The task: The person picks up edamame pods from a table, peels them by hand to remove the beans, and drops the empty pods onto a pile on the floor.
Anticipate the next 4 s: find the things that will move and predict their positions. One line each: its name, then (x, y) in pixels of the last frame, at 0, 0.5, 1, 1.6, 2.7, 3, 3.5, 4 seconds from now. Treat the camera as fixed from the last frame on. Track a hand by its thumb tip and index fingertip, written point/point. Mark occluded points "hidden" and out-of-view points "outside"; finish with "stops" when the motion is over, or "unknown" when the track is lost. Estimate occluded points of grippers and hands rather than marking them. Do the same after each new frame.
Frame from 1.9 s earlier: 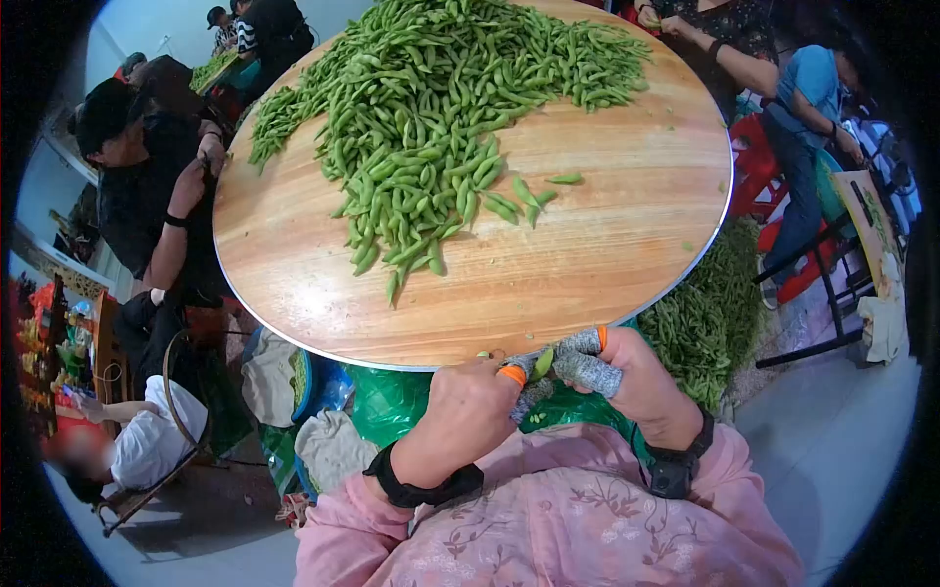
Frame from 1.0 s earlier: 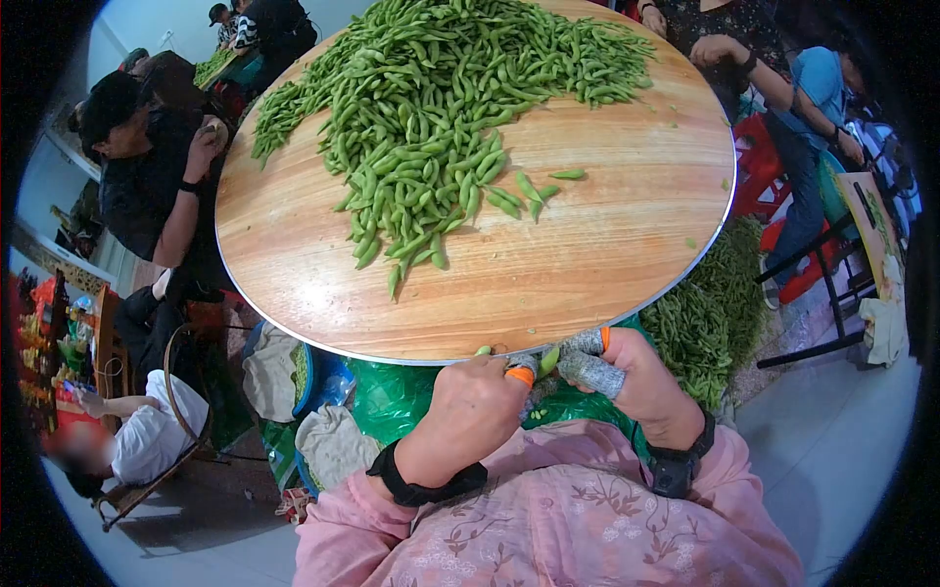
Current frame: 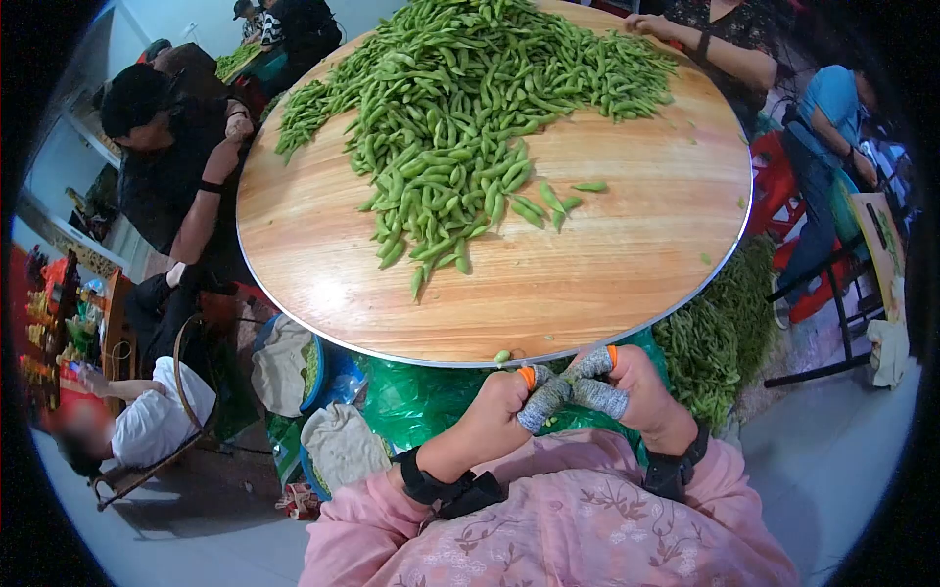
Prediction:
green edamame pod: (560, 386) (616, 364) hidden hidden hidden hidden hidden hidden
green edamame pod: (463, 257) (463, 257) (468, 257) (554, 350) (560, 358) (560, 364) (560, 380) (571, 385)
left hand: (557, 398)/(555, 398) (517, 384)/(523, 368) (467, 277)/(444, 278) (536, 371)/(543, 372) (548, 383)/(539, 366) (554, 382)/(552, 385) (552, 382)/(552, 400) (540, 410)/(555, 382)
right hand: (574, 392)/(562, 385) (629, 365)/(619, 356) (681, 340)/(679, 328) (579, 342)/(558, 346) (572, 357)/(561, 362) (572, 366)/(562, 365) (566, 380)/(561, 379) (595, 381)/(581, 363)

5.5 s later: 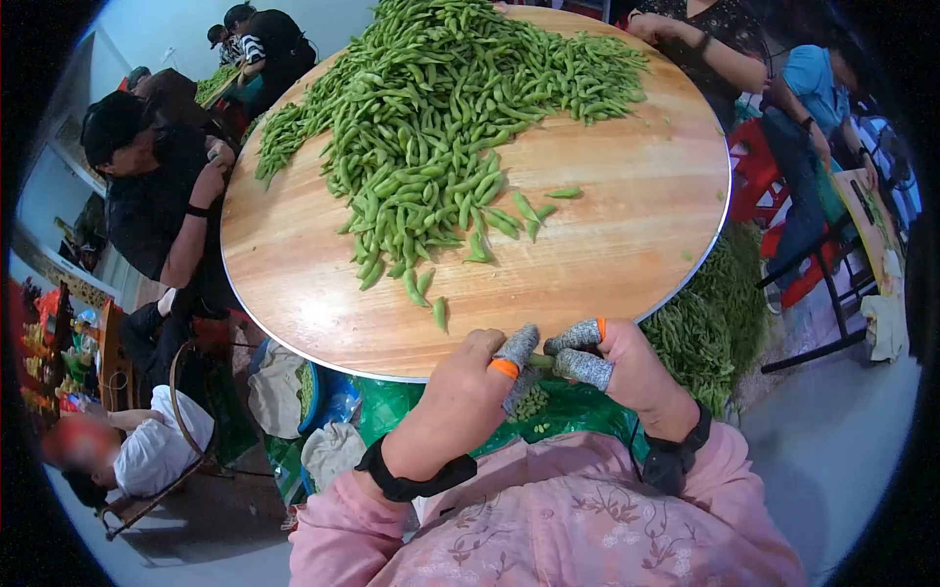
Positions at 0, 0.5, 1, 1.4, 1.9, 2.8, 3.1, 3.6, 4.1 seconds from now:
green edamame pod: (539, 361) (549, 355) (555, 366) (558, 371) (553, 372) (538, 368) (539, 388) (526, 372) (531, 386)
left hand: (519, 372)/(527, 341) (549, 378)/(546, 371) (537, 396)/(534, 368) (525, 399)/(534, 372) (543, 399)/(548, 386) (544, 384)/(534, 381) (523, 382)/(534, 407) (520, 390)/(531, 388) (530, 400)/(527, 384)
right hand: (559, 362)/(547, 350) (588, 350)/(568, 337) (584, 368)/(564, 364) (580, 370)/(563, 369) (575, 369)/(560, 366) (555, 378)/(543, 371) (547, 389)/(542, 386) (544, 369)/(539, 369) (545, 382)/(535, 382)

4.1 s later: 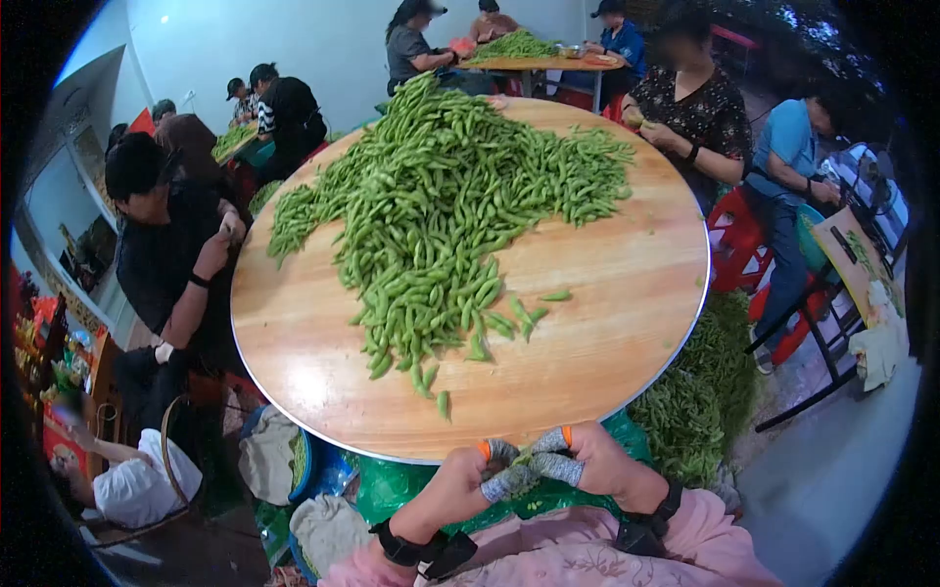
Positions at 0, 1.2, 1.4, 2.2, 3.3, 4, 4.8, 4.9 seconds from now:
green edamame pod: (444, 404) (444, 404) (434, 387) (517, 440) (522, 438) (522, 440) (543, 456) (603, 442)
left hand: (524, 477)/(521, 464) (453, 409)/(436, 406) (448, 406)/(430, 401) (511, 447)/(502, 432) (512, 459)/(510, 443) (513, 460)/(511, 445) (500, 462)/(512, 451) (471, 447)/(484, 430)
right hand: (536, 461)/(528, 462) outside/(766, 549) (630, 479)/(610, 431) (535, 429)/(523, 417) (538, 443)/(527, 439) (529, 442)/(523, 446) (563, 451)/(554, 445) (616, 436)/(605, 426)

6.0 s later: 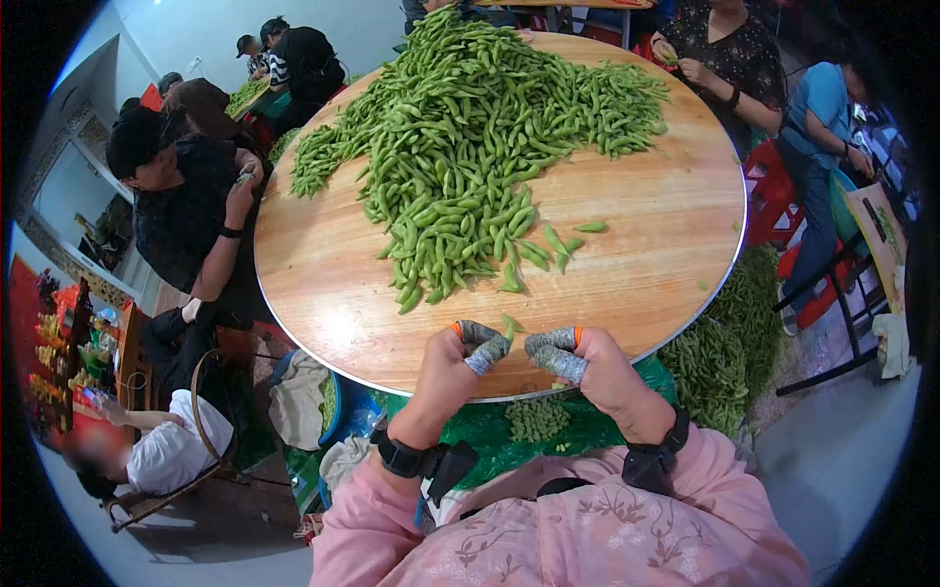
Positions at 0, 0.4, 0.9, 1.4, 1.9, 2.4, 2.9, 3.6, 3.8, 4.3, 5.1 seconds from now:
green edamame pod: (508, 335) (540, 363) (544, 372) (547, 374) (549, 367) (544, 370) (544, 369) (546, 370) (540, 380) (663, 342) hidden
short green edamame pod: (513, 321) (513, 321) (513, 321) (513, 321) (513, 321) (513, 321) (513, 321) (513, 321) (513, 321) (536, 339) (576, 370)
left hand: (504, 344)/(499, 344) (528, 374)/(528, 369) (534, 389)/(524, 375) (538, 382)/(527, 383) (533, 379)/(532, 376) (530, 377)/(538, 387) (521, 359)/(535, 374) (529, 384)/(531, 377) (538, 389)/(533, 375) (534, 365)/(527, 342) (561, 384)/(564, 387)
right hand: (539, 355)/(528, 351) (552, 364)/(538, 365) (559, 369)/(549, 372) (561, 373)/(549, 374) (560, 371)/(549, 371) (556, 377)/(544, 372) (554, 383)/(547, 372) (560, 372)/(555, 373) (550, 381)/(545, 381) (678, 341)/(675, 337) (592, 377)/(579, 376)

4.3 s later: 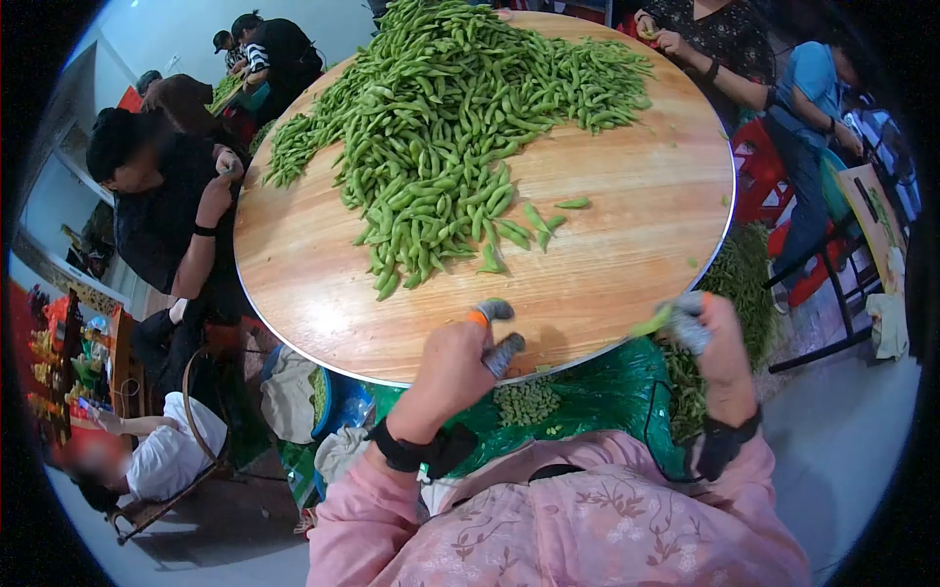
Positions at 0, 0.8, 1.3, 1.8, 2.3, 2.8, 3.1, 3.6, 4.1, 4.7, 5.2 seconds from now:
short green edamame pod: (519, 324) (558, 354) (558, 371) (559, 367) (551, 372) hidden hidden hidden hidden hidden hidden
green edamame pod: (491, 258) (491, 258) (491, 258) (491, 258) (491, 258) (491, 258) (494, 258) (553, 325) (552, 341) (562, 354) (560, 354)
left hand: (516, 349)/(508, 325) (544, 369)/(548, 372) (547, 386)/(550, 383) (554, 379)/(550, 372) (548, 378)/(546, 379) (539, 376)/(536, 363) (493, 271)/(484, 254) (554, 314)/(553, 314) (543, 355)/(545, 330) (549, 364)/(552, 353) (553, 368)/(542, 357)
right hand: (668, 321)/(665, 316) (577, 361)/(563, 360) (568, 373)/(558, 379) (568, 376)/(561, 373) (564, 375)/(555, 372) (719, 328)/(718, 310) (697, 328)/(696, 315) (558, 350)/(547, 333) (567, 356)/(554, 343) (579, 358)/(561, 357) (575, 355)/(562, 354)

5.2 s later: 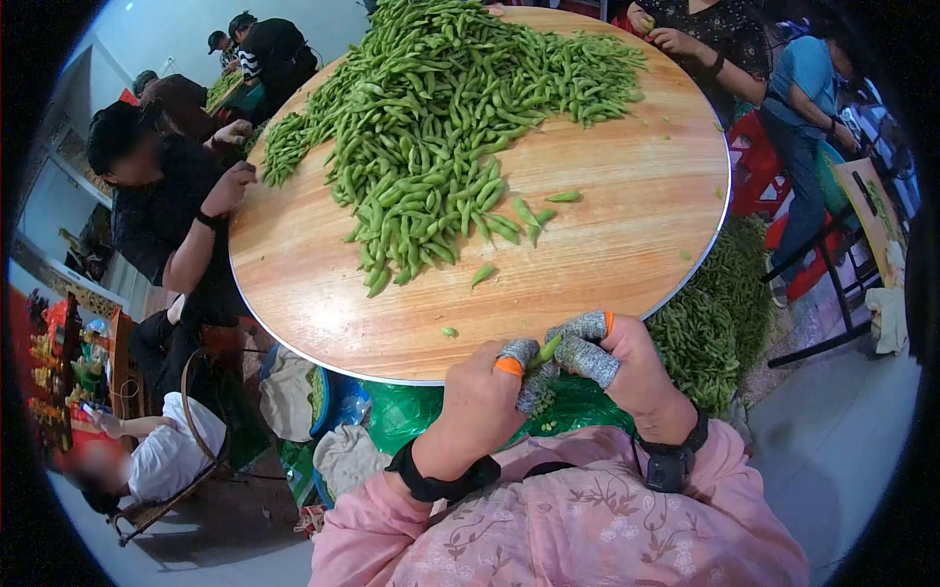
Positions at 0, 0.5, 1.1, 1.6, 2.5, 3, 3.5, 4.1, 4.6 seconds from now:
green edamame pod: (548, 349) (531, 355) (534, 372) (674, 315) hidden hidden hidden hidden hidden
short green edamame pod: (482, 274) (482, 274) (482, 274) (482, 274) (456, 279) (512, 313) (532, 346) (528, 359) (533, 370)
left hand: (541, 364)/(530, 352) (508, 347)/(530, 368) (534, 378)/(533, 388) (464, 344)/(465, 332) (473, 286)/(457, 280) (512, 316)/(512, 303) (531, 344)/(532, 332) (517, 374)/(523, 315) (525, 388)/(539, 372)
right hand: (562, 350)/(549, 349) (549, 362)/(539, 355) (543, 373)/(535, 371) (690, 314)/(685, 301) (562, 351)/(551, 318) (551, 347)/(536, 317) (536, 357)/(527, 348) (543, 369)/(529, 356) (550, 368)/(539, 356)

